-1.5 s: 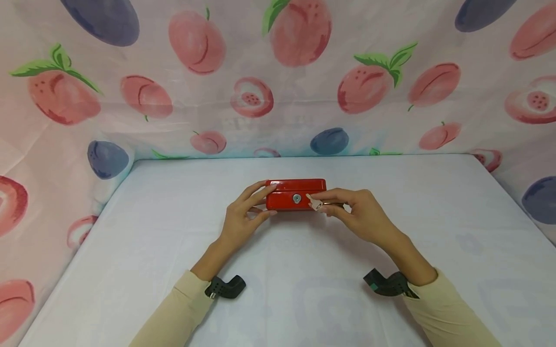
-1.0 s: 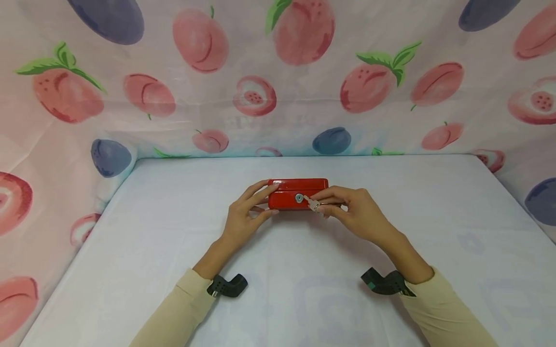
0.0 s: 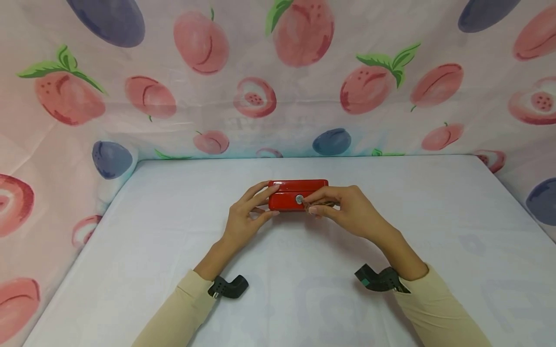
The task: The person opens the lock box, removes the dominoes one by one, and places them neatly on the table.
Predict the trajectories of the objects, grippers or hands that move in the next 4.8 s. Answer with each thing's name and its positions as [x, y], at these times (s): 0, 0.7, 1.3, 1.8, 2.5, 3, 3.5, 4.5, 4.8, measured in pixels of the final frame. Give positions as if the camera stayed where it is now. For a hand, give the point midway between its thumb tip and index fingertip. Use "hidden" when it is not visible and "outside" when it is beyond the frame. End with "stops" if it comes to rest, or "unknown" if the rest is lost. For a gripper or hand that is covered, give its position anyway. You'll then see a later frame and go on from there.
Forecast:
right hand: [310, 209] [304, 205] [301, 195] [303, 193] [300, 198] stops

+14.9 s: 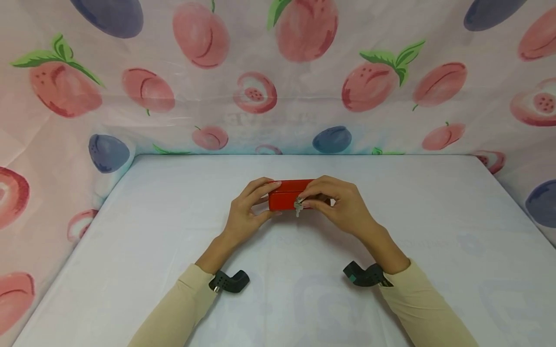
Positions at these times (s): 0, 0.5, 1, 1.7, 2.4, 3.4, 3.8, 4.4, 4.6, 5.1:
small silver keys on a ring: [298, 205] [297, 203] [294, 201] [292, 199] [301, 206] [299, 209] [299, 211] [299, 214] [298, 218] [296, 223]
right hand: [304, 203] [304, 203] [304, 201] [302, 203] [322, 189] [324, 190] [324, 191] [321, 198] [321, 200] [319, 204]

